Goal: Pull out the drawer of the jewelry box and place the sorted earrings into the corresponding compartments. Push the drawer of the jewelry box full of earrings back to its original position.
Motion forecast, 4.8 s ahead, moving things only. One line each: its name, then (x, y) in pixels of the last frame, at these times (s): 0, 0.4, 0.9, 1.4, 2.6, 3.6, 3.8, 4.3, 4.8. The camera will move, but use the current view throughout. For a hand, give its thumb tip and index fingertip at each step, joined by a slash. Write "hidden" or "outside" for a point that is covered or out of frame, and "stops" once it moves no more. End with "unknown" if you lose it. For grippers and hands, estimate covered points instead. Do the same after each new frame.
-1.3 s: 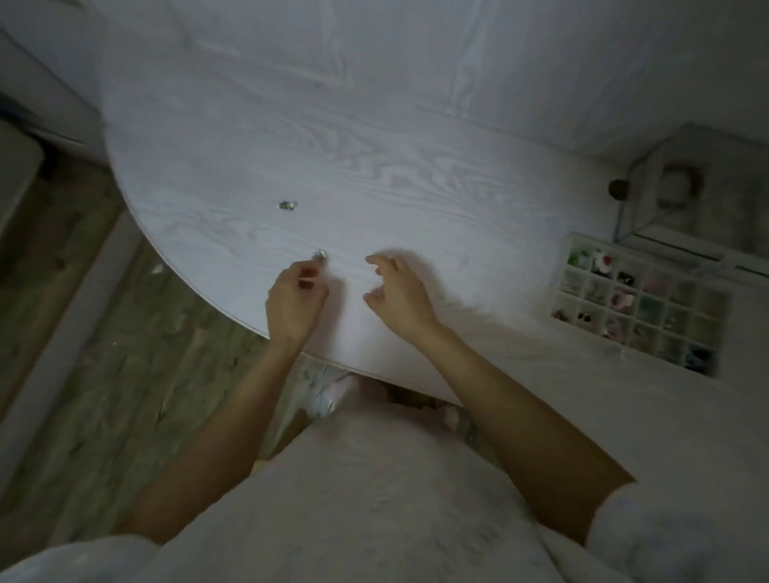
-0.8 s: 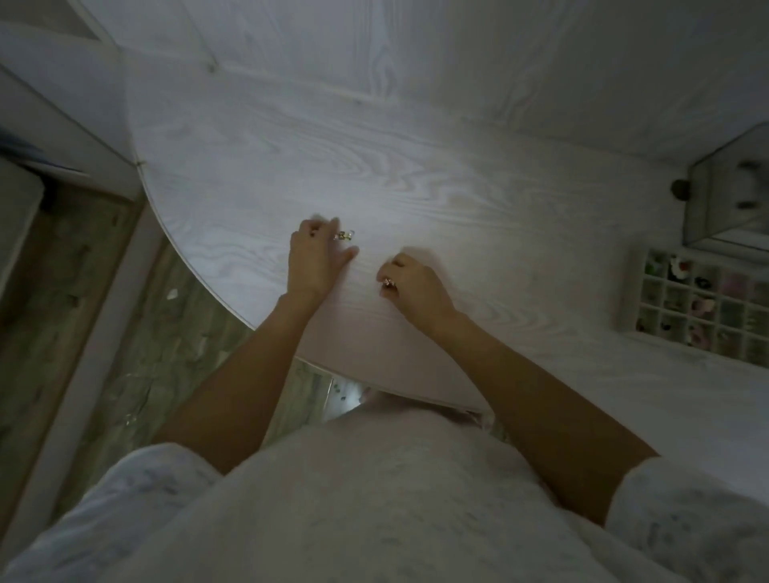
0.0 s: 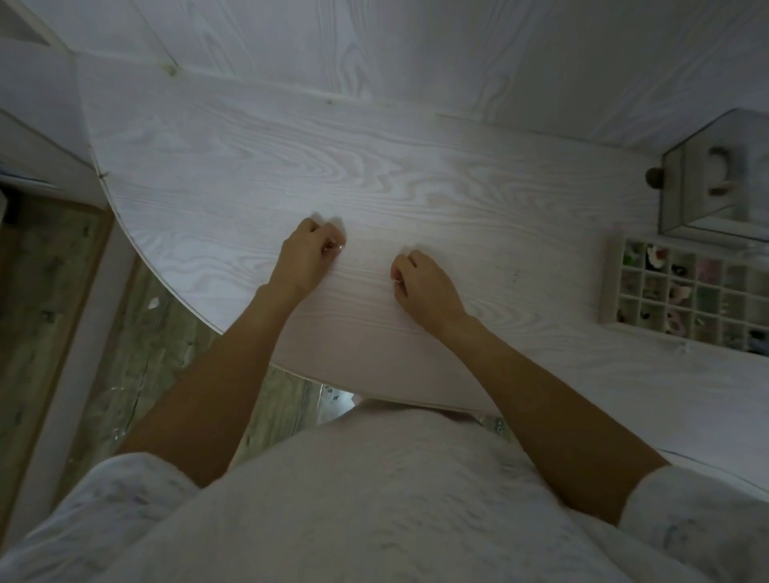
compartmented jewelry drawer: (693, 297) (693, 297) (693, 297) (693, 297) (693, 297) outside outside outside outside
small metallic earring: (340, 246) (415, 289) (582, 294) (642, 276) (626, 284) hidden hidden hidden hidden
small metallic earring: (394, 281) (487, 312) hidden hidden outside hidden hidden hidden hidden
left hand: (335, 250)/(338, 242) (414, 291)/(412, 286) (588, 294)/(585, 289) (644, 280)/(643, 274) (615, 284)/(597, 256) (742, 264)/(730, 244) (739, 271)/(717, 248) (721, 295)/(715, 258) (754, 282)/(732, 246)
right hand: (407, 280)/(401, 279) (486, 313)/(487, 309) outside (758, 292)/(750, 280) outside/(761, 339) outside outside outside outside

